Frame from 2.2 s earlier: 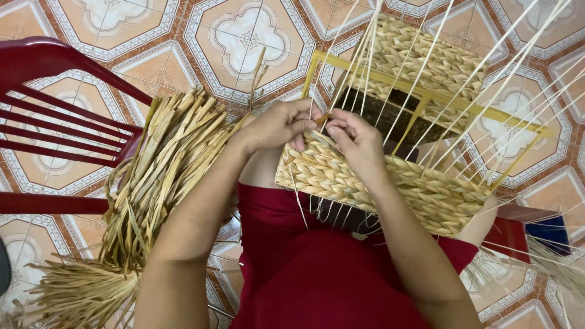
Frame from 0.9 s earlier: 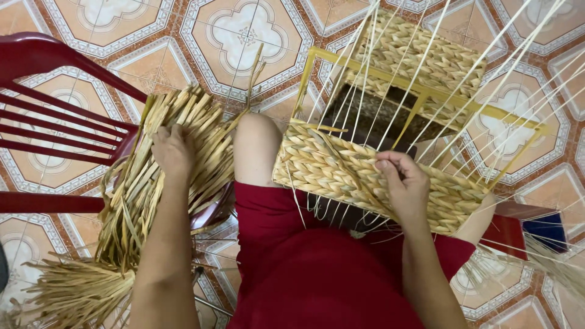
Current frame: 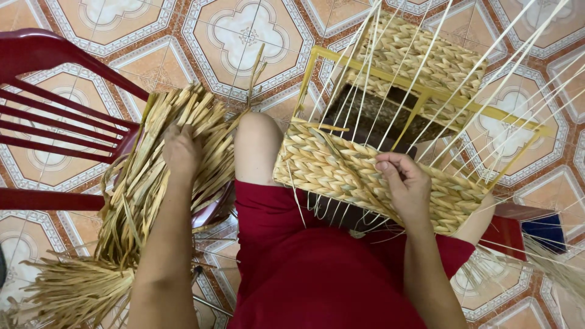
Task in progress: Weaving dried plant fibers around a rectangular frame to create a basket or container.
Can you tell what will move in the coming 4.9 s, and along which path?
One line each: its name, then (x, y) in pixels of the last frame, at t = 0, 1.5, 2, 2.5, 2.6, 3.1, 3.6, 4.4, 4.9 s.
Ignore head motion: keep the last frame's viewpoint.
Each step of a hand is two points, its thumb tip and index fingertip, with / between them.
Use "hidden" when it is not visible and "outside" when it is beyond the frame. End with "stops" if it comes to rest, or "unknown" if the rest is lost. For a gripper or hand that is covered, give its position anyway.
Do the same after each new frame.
long dried fiber strand: hidden (328, 159) hidden hidden hidden (423, 182) (426, 187) (421, 182) (397, 95)
left hand: (200, 138)/(191, 134) (276, 183)/(275, 174) (201, 158)/(195, 156) (169, 162)/(149, 155) (199, 135)/(194, 126) (316, 127)/(311, 121) (315, 138)/(309, 133) (323, 128)/(329, 125) (323, 130)/(321, 124)
right hand: (384, 163)/(381, 156) (392, 147)/(388, 144) unknown

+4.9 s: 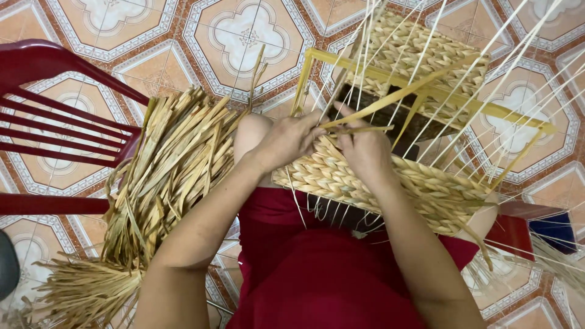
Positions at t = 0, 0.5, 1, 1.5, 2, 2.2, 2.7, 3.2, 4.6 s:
long dried fiber strand: (398, 95) (408, 148) (405, 152) (407, 150) hidden hidden hidden hidden hidden
left hand: (323, 131)/(321, 125) (326, 133)/(326, 134) (327, 117)/(329, 113) (335, 134)/(339, 127) (337, 131)/(331, 128) (334, 135)/(331, 129) (341, 138)/(339, 134) (342, 121)/(344, 128) (347, 138)/(341, 134)
right hand: (343, 131)/(340, 117) (358, 152)/(359, 139) (353, 157)/(360, 147) (341, 147)/(348, 140) (350, 148)/(349, 141) (351, 127)/(347, 118) (405, 159)/(390, 153) (385, 168)/(398, 175) (360, 134)/(361, 119)

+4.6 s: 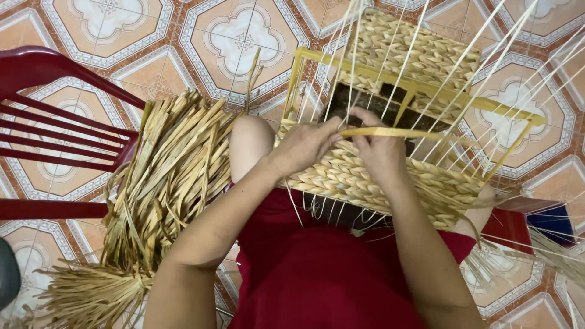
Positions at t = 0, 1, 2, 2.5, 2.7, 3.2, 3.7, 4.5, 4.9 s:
long dried fiber strand: hidden hidden hidden (291, 203) (403, 203) (552, 193) (427, 173) (426, 165) (432, 123)
left hand: (341, 135)/(334, 132) (346, 139)/(347, 141) (208, 152)/(200, 153) (325, 194)/(331, 191) (332, 172)/(336, 164) (345, 134)/(343, 127) (338, 148)/(334, 141) (356, 146)/(355, 143) (350, 140)/(347, 135)
right hand: (354, 131)/(354, 117) (370, 152)/(380, 138) (410, 168)/(407, 161) (356, 177)/(353, 161) (530, 186)/(524, 182) (504, 207)/(504, 199) (347, 143)/(350, 133) (388, 149)/(387, 136) (364, 134)/(363, 126)

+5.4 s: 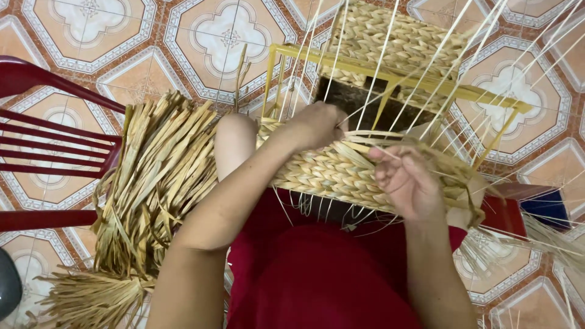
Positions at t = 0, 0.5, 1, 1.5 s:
long dried fiber strand: (420, 146) (418, 154) (424, 165) (425, 148)
left hand: (340, 135)/(340, 133) (341, 120)/(341, 109) (341, 131)/(346, 121) (350, 130)/(340, 130)
right hand: (402, 155)/(394, 153) (383, 156)/(389, 148) (373, 167)/(380, 164) (365, 163)/(366, 156)

